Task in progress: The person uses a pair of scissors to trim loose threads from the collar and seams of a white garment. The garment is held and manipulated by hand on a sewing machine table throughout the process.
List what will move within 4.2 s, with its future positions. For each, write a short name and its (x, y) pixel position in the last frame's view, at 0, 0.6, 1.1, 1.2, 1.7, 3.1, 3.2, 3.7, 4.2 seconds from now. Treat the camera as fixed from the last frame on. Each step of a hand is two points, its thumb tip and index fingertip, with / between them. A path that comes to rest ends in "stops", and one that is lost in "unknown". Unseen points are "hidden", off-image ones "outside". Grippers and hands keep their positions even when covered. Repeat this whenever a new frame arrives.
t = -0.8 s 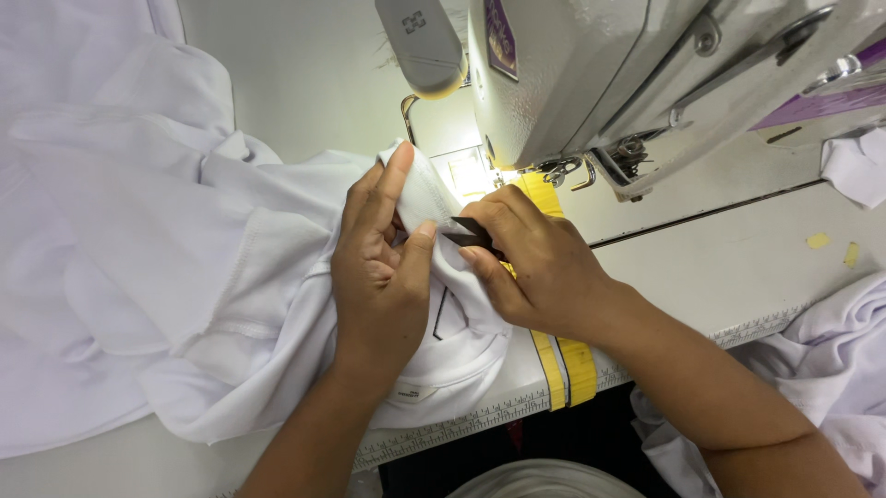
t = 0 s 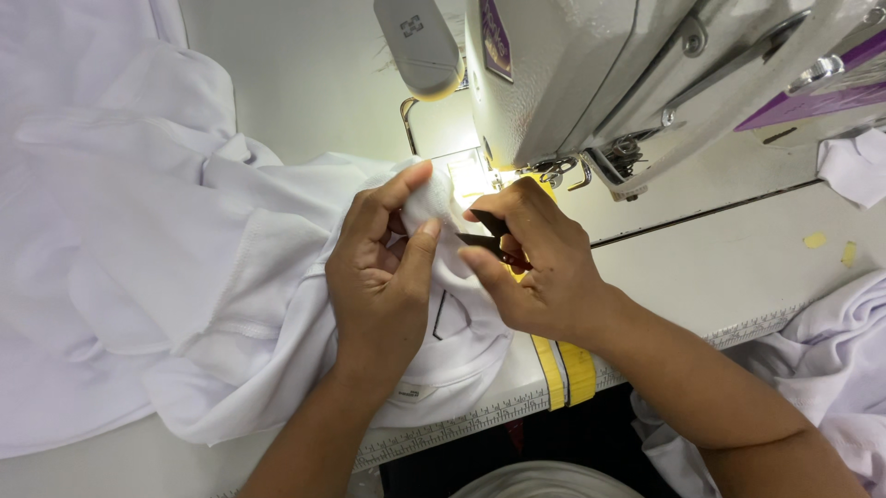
black thread scissors: (490, 238) (523, 289) (493, 258) (495, 252) (505, 230) (480, 215) (487, 216) (509, 338) outside
white T-shirt with black print: (298, 290) (296, 292) (297, 293) (296, 293) (298, 293) (296, 291) (295, 291) (288, 317) outside
left hand: (432, 224)/(425, 167) (431, 222)/(404, 152) (435, 223)/(440, 198) (430, 226)/(437, 193) (441, 233)/(442, 196) (438, 225)/(436, 180) (436, 225)/(435, 180) (335, 271)/(350, 227) outside
right hand: (466, 251)/(474, 217) (485, 262)/(495, 274) (459, 247)/(469, 256) (461, 246)/(469, 255) (467, 217)/(478, 235) (474, 226)/(466, 205) (477, 226)/(467, 203) (485, 334)/(478, 313) (837, 332)/(821, 390)

